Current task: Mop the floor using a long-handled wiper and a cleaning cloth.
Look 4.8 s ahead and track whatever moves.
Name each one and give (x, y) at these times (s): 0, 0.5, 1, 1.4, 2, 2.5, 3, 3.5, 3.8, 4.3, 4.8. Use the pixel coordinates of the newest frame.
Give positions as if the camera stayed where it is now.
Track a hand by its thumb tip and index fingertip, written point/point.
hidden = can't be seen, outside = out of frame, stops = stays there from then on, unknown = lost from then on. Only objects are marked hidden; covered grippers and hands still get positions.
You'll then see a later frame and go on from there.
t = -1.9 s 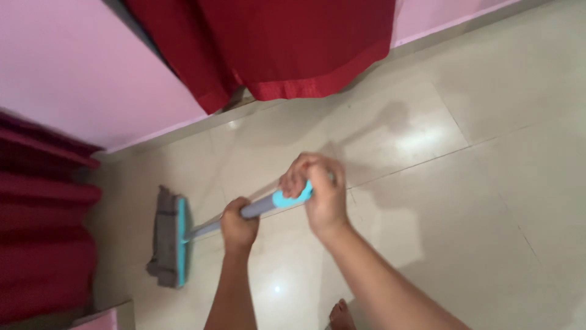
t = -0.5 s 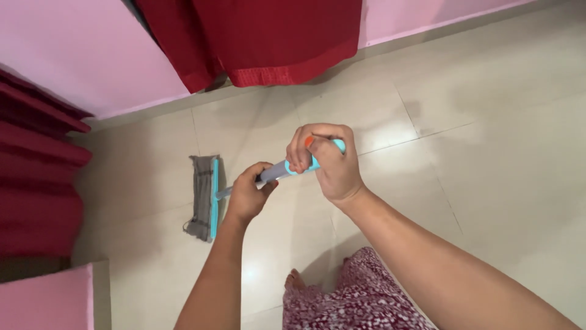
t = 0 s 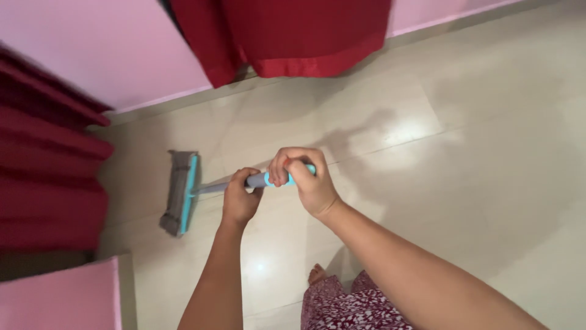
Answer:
grey and turquoise long-handled wiper: (249, 182) (266, 172) (308, 183) (287, 183) (252, 206) (275, 209) (291, 230) (230, 206) (230, 209) (271, 259) (273, 264)
grey cleaning cloth: (178, 193) (192, 199) (247, 198) (246, 201) (205, 209) (231, 217) (257, 232) (205, 248) (197, 223) (236, 255) (246, 267)
left hand: (262, 184)/(256, 174) (289, 170)/(282, 166) (319, 185)/(314, 179) (294, 179)/(286, 175) (260, 203)/(255, 199) (285, 199)/(279, 195) (299, 218)/(293, 215) (241, 192)/(235, 186) (247, 199)/(239, 197) (273, 242)/(261, 224) (279, 258)/(268, 251)
right hand: (288, 166)/(287, 178) (313, 138)/(310, 161) (357, 172)/(355, 184) (324, 171)/(320, 185) (283, 207)/(280, 220) (302, 206)/(303, 224) (322, 247)/(322, 257) (227, 184)/(238, 204) (239, 196)/(246, 214) (277, 282)/(280, 295) (276, 289)/(278, 296)

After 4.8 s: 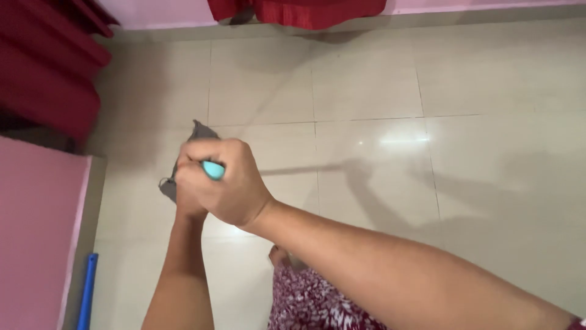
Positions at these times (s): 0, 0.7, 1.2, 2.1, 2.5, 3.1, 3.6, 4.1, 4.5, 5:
grey and turquoise long-handled wiper: (207, 171) (148, 100) (156, 119) (135, 160) outside (60, 152) (141, 162) (148, 151) (150, 171) (180, 125)
grey cleaning cloth: (176, 167) (118, 133) (116, 127) (86, 155) outside outside (90, 182) (108, 173) (92, 179) (92, 174)
left hand: (225, 179)/(216, 171) (179, 108)/(174, 105) (187, 131)/(180, 122) (179, 165)/(170, 157) outside/(6, 137) (87, 141)/(111, 139) (168, 162)/(178, 155) (164, 155)/(164, 156) (156, 172)/(156, 171) (181, 125)/(189, 127)
right hand: (184, 170)/(189, 181) (119, 43)/(130, 68) (144, 80)/(151, 101) (121, 147)/(121, 161) outside outside (28, 67)/(38, 100) (91, 44)/(100, 75) (148, 104)/(148, 124) (219, 0)/(220, 23)

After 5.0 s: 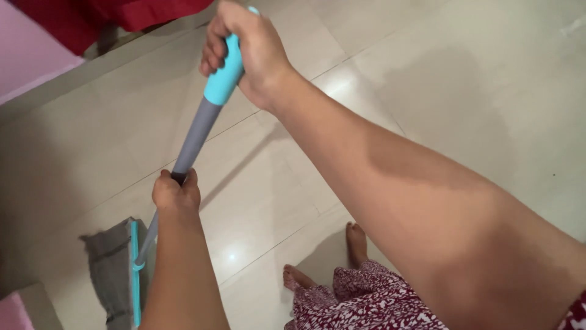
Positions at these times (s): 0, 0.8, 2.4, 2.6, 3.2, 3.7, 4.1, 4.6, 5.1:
grey and turquoise long-handled wiper: (180, 172) (311, 149) (260, 131) (210, 185) (131, 248) (104, 264) (118, 230) (157, 177) (124, 254)
grey cleaning cloth: (110, 273) (241, 183) (176, 214) (126, 245) outside outside outside outside outside
left hand: (160, 172)/(169, 170) (274, 163)/(277, 164) (255, 135)/(245, 146) (205, 190)/(198, 195) (144, 248)/(139, 251) (126, 255)/(120, 260) (140, 224)/(131, 228) (159, 173)/(151, 184) (140, 245)/(135, 255)
right hand: (217, 8)/(225, 36) (461, 9)/(415, 39) (358, 15)/(340, 34) (300, 70)/(286, 90) (187, 123)/(174, 146) (150, 131)/(139, 156) (161, 79)/(151, 108) unknown

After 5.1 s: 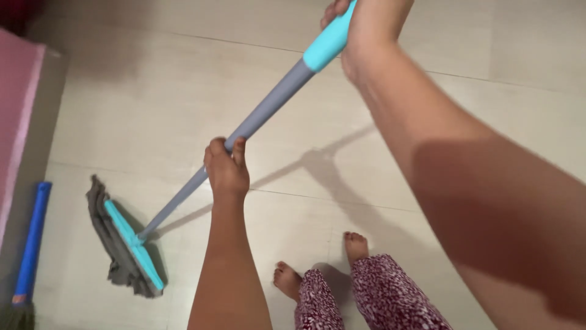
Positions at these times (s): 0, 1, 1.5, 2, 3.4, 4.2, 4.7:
grey and turquoise long-handled wiper: (235, 140) (139, 230) (198, 146) (148, 169) (79, 263) (52, 293) (90, 310)
grey cleaning cloth: (115, 243) outside (86, 292) (60, 298) outside outside outside
left hand: (240, 138)/(225, 143) (155, 215)/(145, 217) (200, 144)/(188, 154) (152, 163)/(143, 172) (111, 238)/(100, 245) (88, 263)/(78, 270) (122, 278)/(111, 288)
right hand: outside (199, 70)/(188, 96) unknown

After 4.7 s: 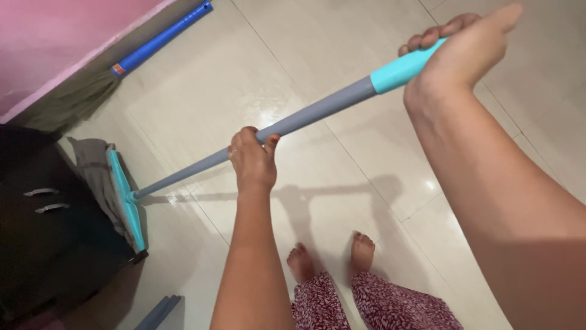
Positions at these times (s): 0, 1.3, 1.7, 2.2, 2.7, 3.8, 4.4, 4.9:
grey and turquoise long-handled wiper: (266, 136) (436, 178) (422, 198) (381, 189) (439, 179) outside (512, 148) (550, 188)
grey cleaning cloth: (101, 185) (268, 203) (326, 212) (309, 200) (363, 197) outside (483, 105) (491, 160)
left hand: (277, 133)/(254, 132) (423, 171)/(400, 158) (378, 180)/(362, 169) (332, 171)/(321, 160) (377, 157)/(365, 148) (553, 113)/(524, 118) (432, 101)/(416, 106) (460, 138)/(454, 140)
right hand: (524, 3)/(458, 30) outside outside outside/(569, 208) outside outside outside outside

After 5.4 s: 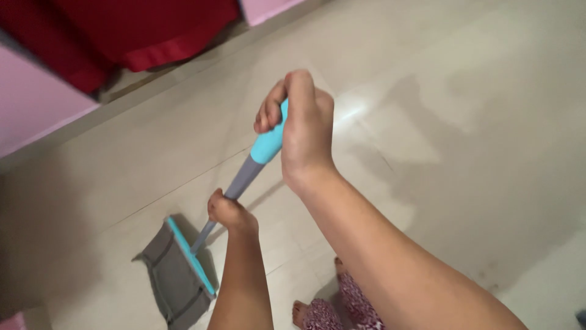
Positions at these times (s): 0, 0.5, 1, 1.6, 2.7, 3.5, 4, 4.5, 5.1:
grey and turquoise long-handled wiper: (231, 195) (275, 198) (256, 211) (260, 181) (388, 154) (308, 163) (328, 140) (426, 123) (447, 119)
grey cleaning cloth: (174, 278) (230, 251) (205, 255) (199, 256) (329, 183) (249, 172) (277, 164) (376, 91) (438, 95)
left hand: (218, 193)/(221, 194) (240, 197)/(245, 195) (221, 213)/(226, 207) (226, 183)/(228, 179) (336, 151)/(340, 147) (264, 162)/(268, 160) (281, 144)/(283, 143) (372, 116)/(371, 116) (399, 108)/(415, 116)
right hand: (293, 77)/(283, 114) (381, 104)/(365, 138) (353, 123)/(347, 151) (366, 61)/(350, 97) outside/(569, 102) (425, 115)/(415, 129) (452, 88)/(435, 108) outside/(572, 141) (538, 125)/(531, 142)

